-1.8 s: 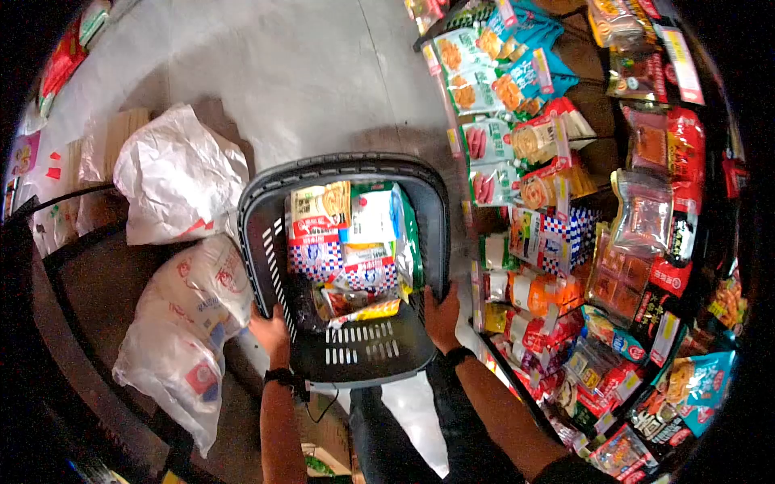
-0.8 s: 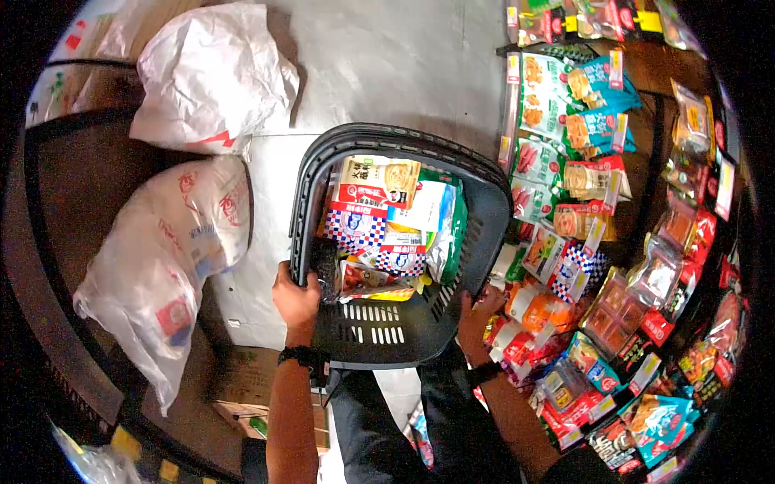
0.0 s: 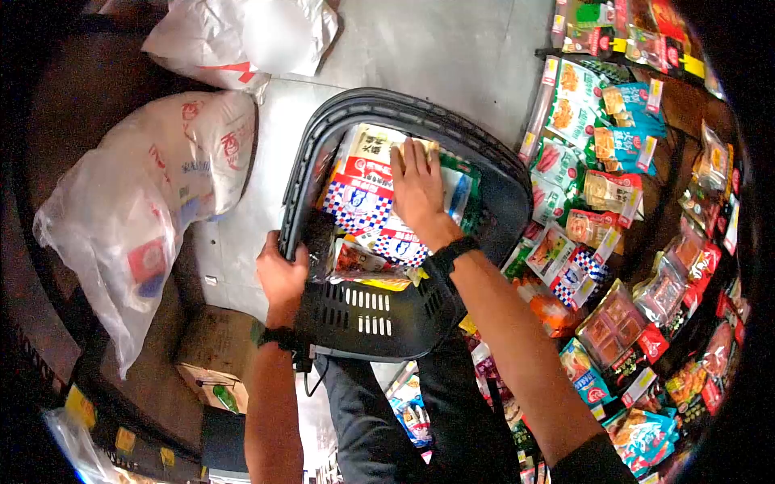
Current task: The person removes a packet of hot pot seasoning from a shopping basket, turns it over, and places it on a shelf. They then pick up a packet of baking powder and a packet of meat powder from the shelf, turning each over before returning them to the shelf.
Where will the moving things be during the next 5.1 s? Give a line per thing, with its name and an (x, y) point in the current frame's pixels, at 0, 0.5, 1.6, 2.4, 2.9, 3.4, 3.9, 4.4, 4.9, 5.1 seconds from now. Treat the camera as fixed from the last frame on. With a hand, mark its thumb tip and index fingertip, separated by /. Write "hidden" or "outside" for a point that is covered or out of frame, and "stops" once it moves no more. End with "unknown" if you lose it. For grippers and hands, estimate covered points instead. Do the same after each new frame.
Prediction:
black plastic shopping basket: (400, 227) (399, 223) (409, 221) (406, 220) (408, 219) (423, 245) hidden hidden hidden hidden
cream and red hot pot seasoning packet: (387, 160) (374, 181) (393, 197) (393, 196) (393, 196) (419, 277) hidden hidden hidden hidden
left hand: (299, 244)/(284, 233) (297, 238)/(283, 231) (311, 247)/(295, 240) (310, 247)/(295, 240) (312, 248)/(299, 242) (313, 246)/(283, 233) unknown
right hand: (400, 175)/(399, 144) (389, 192)/(385, 184) (415, 193)/(407, 200) (405, 180)/(405, 183) (415, 181)/(399, 194) (435, 290)/(424, 271) unknown

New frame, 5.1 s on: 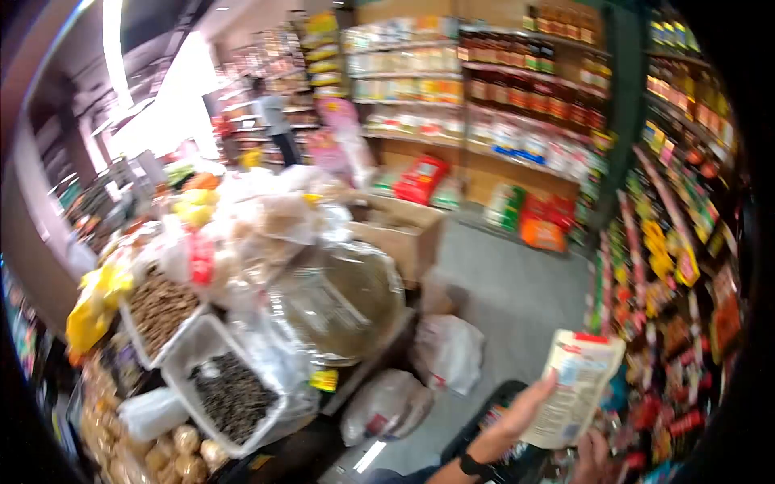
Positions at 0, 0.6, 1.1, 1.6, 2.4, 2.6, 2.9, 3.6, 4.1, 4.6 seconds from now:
cream and red hot pot seasoning packet: (573, 390) (510, 442) outside outside (583, 428) (589, 419) (620, 421) (614, 439) (602, 452) (597, 455)
left hand: (550, 369)/(574, 379) (480, 427)/(529, 411) outside outside/(678, 435) (561, 405)/(589, 400) (567, 398)/(592, 389) (602, 397)/(627, 391) (604, 415)/(624, 411) (589, 428)/(613, 424) (584, 428)/(612, 425)
right hand: (582, 441)/(575, 438) (533, 482)/(531, 466) outside unknown

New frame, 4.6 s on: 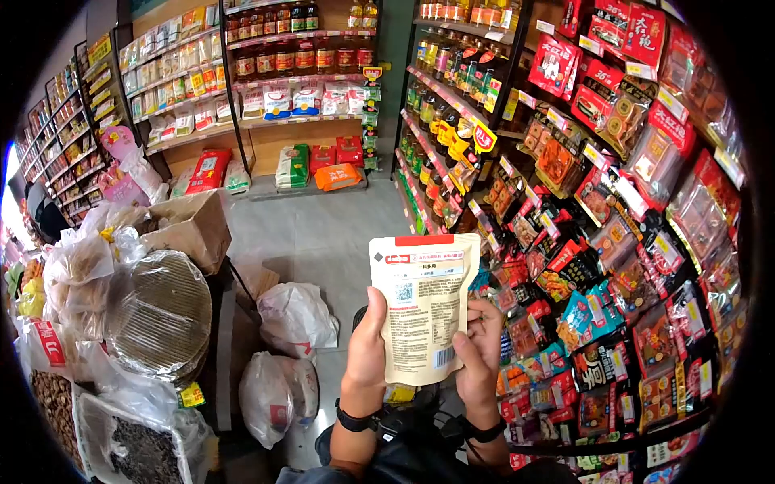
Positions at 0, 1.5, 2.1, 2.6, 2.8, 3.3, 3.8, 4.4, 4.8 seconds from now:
cream and red hot pot seasoning packet: (423, 309) (413, 329) (435, 310) (463, 302) (468, 304) (462, 302) (471, 303) stops
left hand: (368, 286)/(416, 272) (325, 302)/(396, 292) (388, 318)/(407, 311) (422, 336)/(415, 330) (417, 329)/(413, 328) (424, 326)/(427, 327) (440, 326)/(441, 326) (446, 324)/(452, 319) (443, 320)/(452, 322)
right hand: (459, 331)/(470, 298) (415, 375)/(426, 336) (441, 351)/(450, 323) (465, 340)/(472, 319) (470, 340)/(477, 317) (468, 340)/(471, 314) (475, 342)/(481, 315) stops

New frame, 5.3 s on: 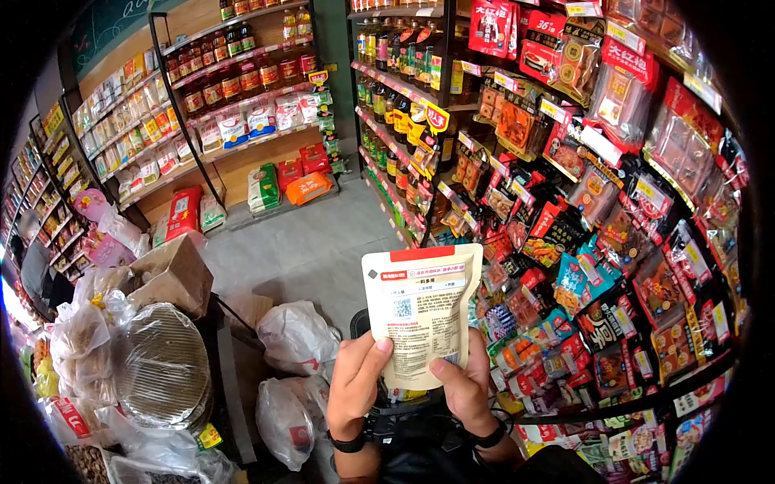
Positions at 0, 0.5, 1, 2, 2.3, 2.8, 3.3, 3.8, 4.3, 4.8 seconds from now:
cream and red hot pot seasoning packet: (420, 316) (416, 320) (403, 325) (392, 326) (391, 328) (383, 330) stops
left hand: (386, 337)/(402, 332) (380, 340)/(396, 335) (370, 324)/(392, 321) (354, 322)/(381, 311) (353, 322)/(381, 311) (348, 325)/(374, 313) (337, 330)/(368, 318) (329, 329)/(361, 315) stops
right hand: (437, 357)/(441, 330) (430, 357)/(435, 331) (426, 366)/(428, 339) (451, 344)/(425, 338) (448, 345)/(424, 343) (441, 343)/(417, 335) (433, 344)/(411, 338) (430, 352)/(410, 346) (429, 361)/(409, 346) (427, 367)/(413, 346)

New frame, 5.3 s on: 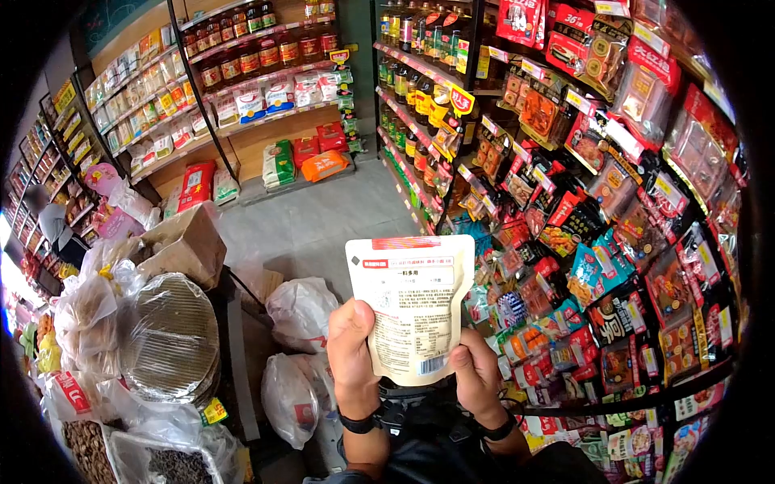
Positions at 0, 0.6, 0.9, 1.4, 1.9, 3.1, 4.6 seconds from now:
cream and red hot pot seasoning packet: (411, 309) (404, 318) (403, 319) (405, 320) (394, 297) (423, 304) (443, 272)
left hand: (353, 302)/(391, 285) (341, 317)/(379, 295) (339, 319)/(371, 297) (345, 327)/(374, 302) (342, 289)/(373, 271) (367, 300)/(399, 282) (417, 293)/(411, 269)
right hand: (457, 347)/(440, 326) (450, 354)/(438, 339) (449, 356)/(435, 344) (448, 352)/(435, 339) (476, 349)/(478, 319) (428, 360)/(421, 338) (476, 327)/(471, 308)

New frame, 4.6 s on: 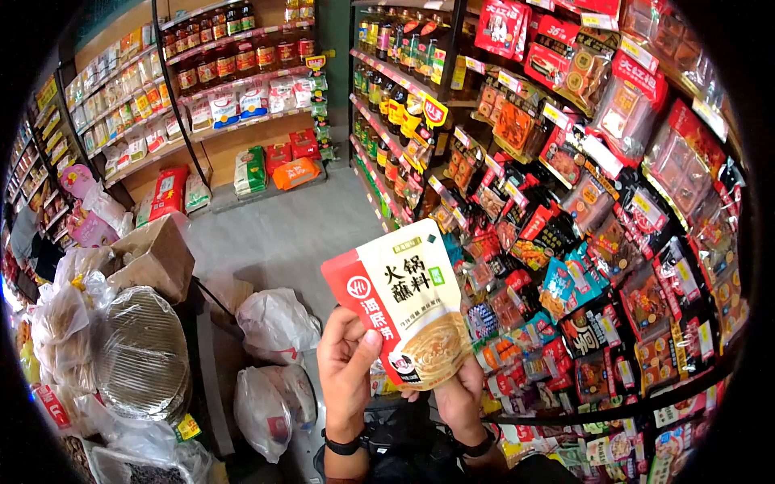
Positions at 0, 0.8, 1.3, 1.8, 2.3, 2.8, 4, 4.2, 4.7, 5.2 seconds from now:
cream and red hot pot seasoning packet: (402, 305) (396, 312) (408, 312) (403, 311) (408, 315) (328, 331) (340, 331) (340, 330) (328, 329) (314, 327)
left hand: (372, 330)/(367, 303) (363, 331)/(363, 304) (361, 328)/(370, 301) (354, 334)/(373, 303) (400, 361)/(375, 308) (289, 338)/(367, 275) (285, 311)/(409, 300) (288, 311)/(404, 303) (280, 309)/(391, 302) (279, 314)/(374, 297)
right hand: (437, 359)/(432, 339) (422, 374)/(428, 339) (428, 373)/(435, 340) (428, 365)/(438, 335) (426, 368)/(437, 330) (390, 404)/(371, 398) (388, 404)/(368, 391) (382, 400)/(359, 389) (377, 397)/(354, 386) (370, 395)/(348, 382)

